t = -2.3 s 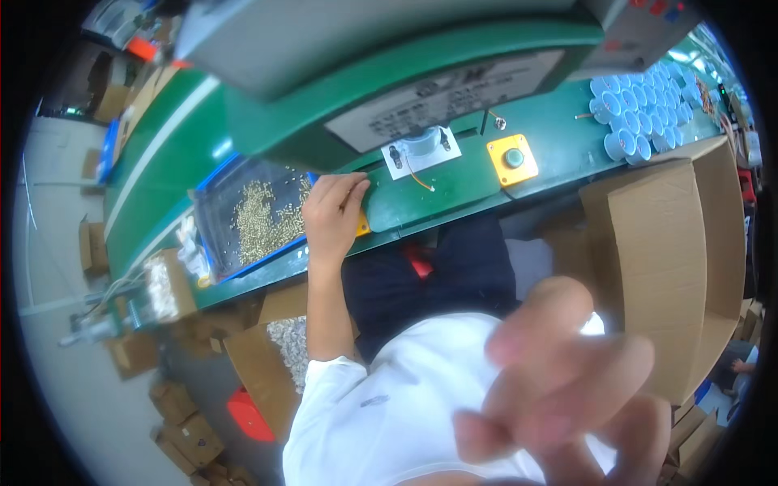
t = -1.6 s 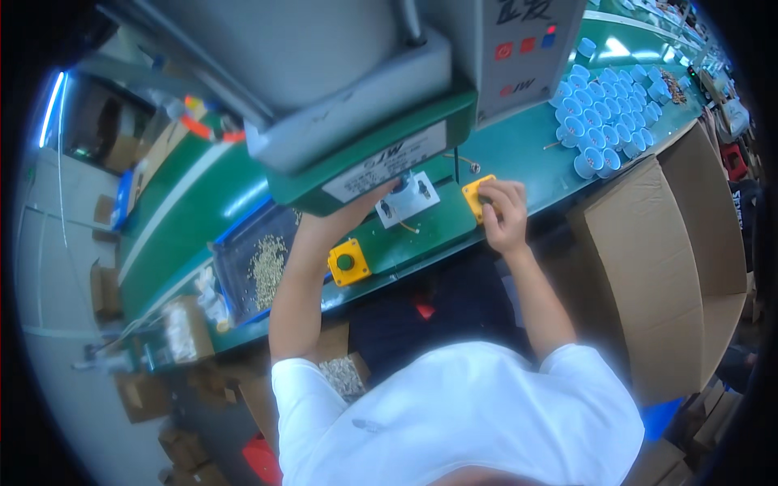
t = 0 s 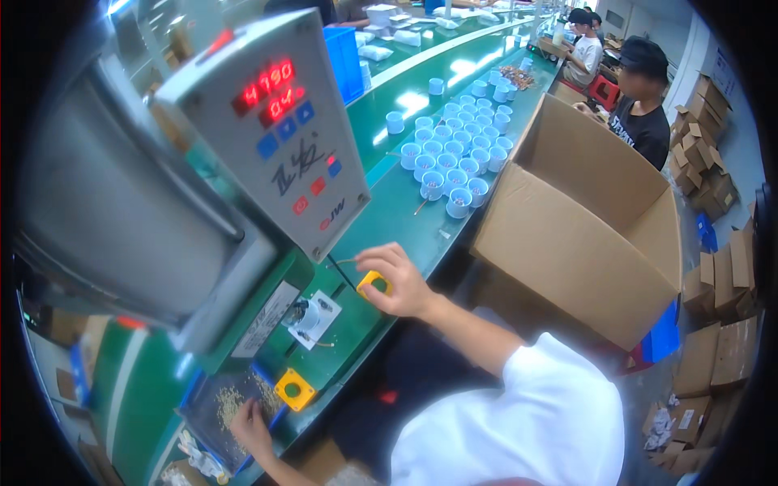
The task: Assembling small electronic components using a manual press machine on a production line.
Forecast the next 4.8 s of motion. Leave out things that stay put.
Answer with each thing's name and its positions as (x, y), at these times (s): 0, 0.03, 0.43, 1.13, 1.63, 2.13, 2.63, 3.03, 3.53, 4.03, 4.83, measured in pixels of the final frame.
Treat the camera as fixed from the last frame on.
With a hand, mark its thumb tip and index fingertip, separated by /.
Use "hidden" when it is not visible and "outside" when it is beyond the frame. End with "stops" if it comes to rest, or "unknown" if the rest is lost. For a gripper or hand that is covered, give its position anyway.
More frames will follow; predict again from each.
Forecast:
light blue plastic cup housing with wire: (299, 312) (299, 312) (315, 310) hidden hidden hidden hidden hidden hidden hidden hidden
light blue plastic cup housing with wire: (458, 203) (458, 203) (458, 203) (458, 203) (458, 200) (440, 214) (320, 311) (320, 308) (319, 305) hidden hidden
left hand: (256, 400)/(251, 396) (255, 403)/(250, 398) (256, 399)/(252, 397) (255, 399)/(252, 397) (253, 397)/(250, 396) (251, 399)/(247, 397) (253, 399)/(251, 397) (255, 395)/(254, 395) (305, 385)/(305, 382) (300, 380)/(299, 380) (294, 355)/(287, 355)
right hand: (369, 288)/(365, 269) (361, 291)/(356, 267) (311, 327)/(303, 278) (344, 165)/(351, 145) (455, 205)/(462, 192) (435, 228)/(441, 214) (315, 324)/(305, 285) (312, 321)/(305, 285) (405, 275)/(400, 266) (399, 283)/(392, 273) (392, 266)/(382, 262)

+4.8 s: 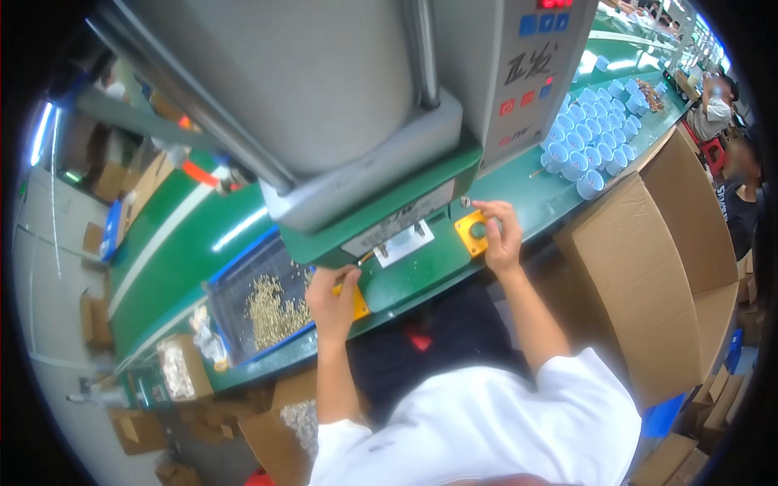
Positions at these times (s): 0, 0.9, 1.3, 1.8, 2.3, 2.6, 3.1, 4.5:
left hand: (356, 270)/(350, 267) (383, 217)/(373, 193) (379, 231)/(374, 212) (352, 303)/(344, 301) (350, 236)/(347, 222) (395, 228)/(411, 214) (370, 223)/(372, 210) (371, 219)/(362, 209)
right hand: (491, 219)/(482, 211) (482, 222)/(475, 216) (486, 225)/(478, 219) (481, 221)/(477, 222) (489, 223)/(481, 221) (486, 224)/(479, 221) (484, 225)/(478, 224) (471, 225)/(467, 221)

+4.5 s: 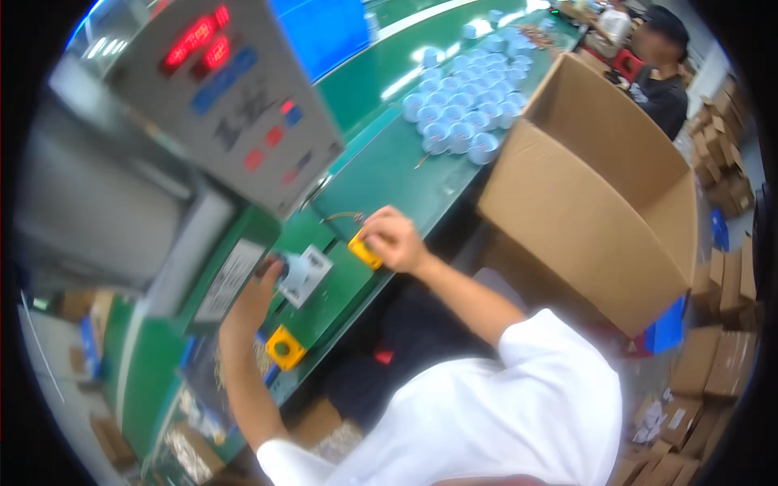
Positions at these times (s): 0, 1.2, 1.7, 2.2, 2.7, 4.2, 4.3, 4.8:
light blue plastic cup housing with wire: (435, 137) (435, 137) (435, 137) (435, 137) (435, 137) (412, 156) (373, 209) (305, 276)
left hand: (278, 266)/(269, 260) (287, 351)/(281, 347) (254, 379)/(252, 376) (249, 353)/(245, 350) (258, 351)/(253, 347) (259, 354)/(255, 350) stops
right hand: (373, 237)/(368, 235) (376, 247)/(371, 242) (377, 240)/(372, 237) (375, 237)/(371, 236) (349, 241)/(345, 213) (412, 171)/(416, 158) (374, 222)/(380, 197) (299, 289)/(293, 251)

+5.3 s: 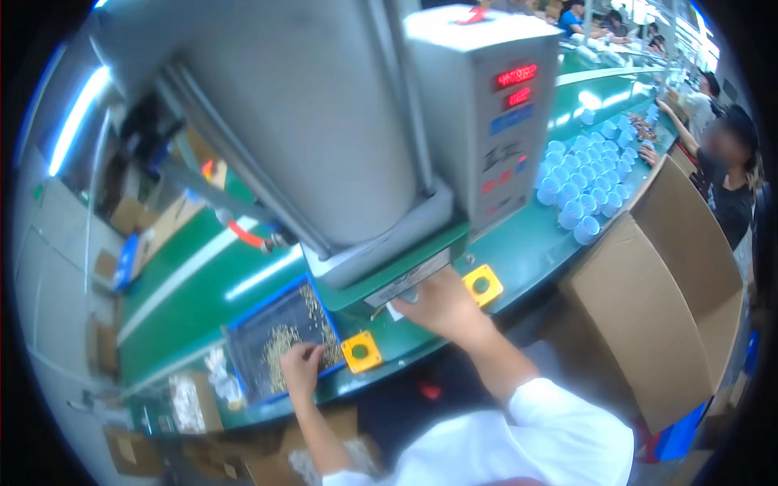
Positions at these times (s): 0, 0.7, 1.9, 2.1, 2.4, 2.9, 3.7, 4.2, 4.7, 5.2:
left hand: (321, 349)/(316, 349) (361, 354)/(356, 353) (368, 319)/(368, 315) (366, 300)/(362, 295) (386, 276)/(382, 260) (401, 273)/(394, 262) (357, 352)/(353, 347) (304, 368)/(302, 365) (296, 349)/(294, 349) (293, 348)/(292, 353)
right hand: (397, 297)/(405, 262) (480, 290)/(484, 285) (487, 289)/(486, 280) (488, 289)/(487, 278) (490, 290)/(490, 278) (488, 289)/(489, 277) (473, 298)/(476, 287) (480, 299)/(489, 286) (490, 282)/(494, 255) (400, 296)/(406, 246)

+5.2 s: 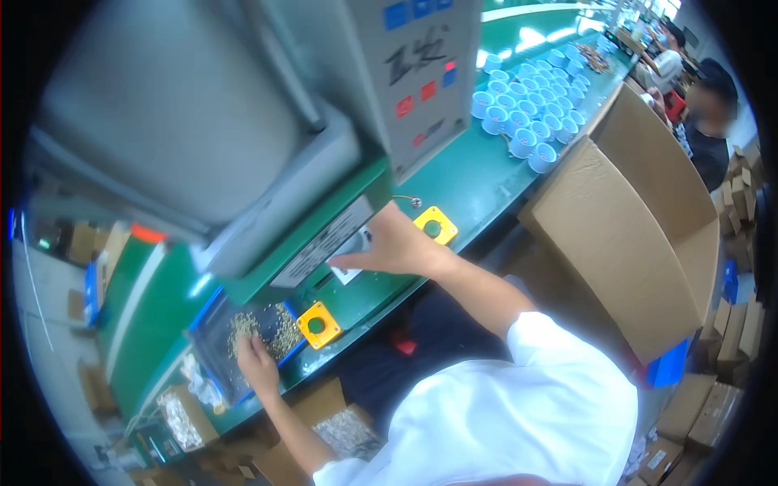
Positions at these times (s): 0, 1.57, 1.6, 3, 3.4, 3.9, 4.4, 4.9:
light blue plastic cup housing with wire: (523, 143) (354, 247) (352, 247) hidden hidden (349, 244) stops
left hand: (255, 336)/(257, 342) (255, 335)/(257, 338) (255, 335)/(257, 338) (316, 292)/(310, 290) (323, 273)/(314, 266) (328, 244)/(312, 227) (344, 241)/(328, 220) (330, 303)/(318, 294)
right hand: (343, 259)/(339, 203) (349, 265)/(355, 217) (345, 265)/(351, 219) (442, 224)/(442, 206) (451, 224)/(447, 209) (443, 220)/(443, 208) (441, 226)/(441, 216) (441, 224)/(440, 217)

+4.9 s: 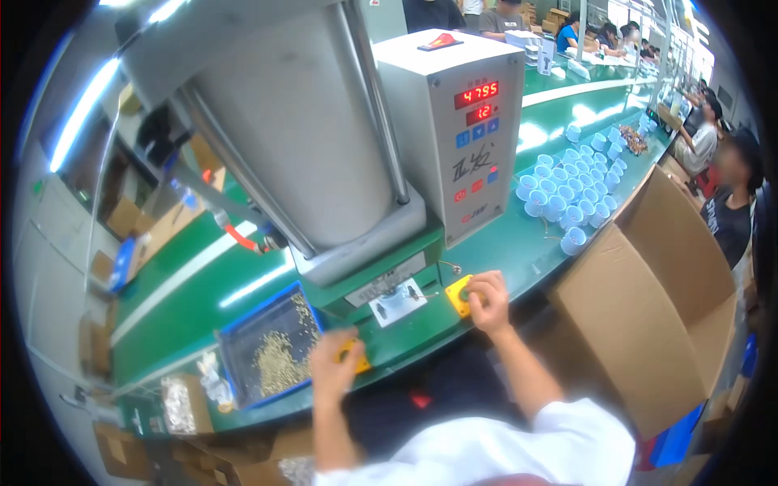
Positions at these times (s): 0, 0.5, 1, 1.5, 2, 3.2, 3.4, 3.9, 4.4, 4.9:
light blue plastic cup housing with wire: (526, 188) (526, 188) (526, 188) (526, 188) (526, 188) (539, 207) (517, 222) (399, 293) (392, 296) (392, 296)
left hand: (363, 342)/(354, 332) (347, 357)/(340, 352) (305, 365)/(302, 358) (300, 372)/(294, 367) (296, 371)/(293, 367) (292, 357)/(290, 351) (291, 359)/(288, 353) (291, 356)/(287, 353) (304, 358)/(301, 356) (348, 365)/(347, 363)
right hand: (473, 291)/(473, 285) (467, 297)/(466, 291) (470, 294)/(470, 288) (471, 291)/(471, 287) (415, 302)/(421, 273) (529, 180)/(536, 173) (511, 206)/(518, 198) (389, 308)/(402, 276) (424, 297)/(431, 276) (464, 302)/(463, 292)

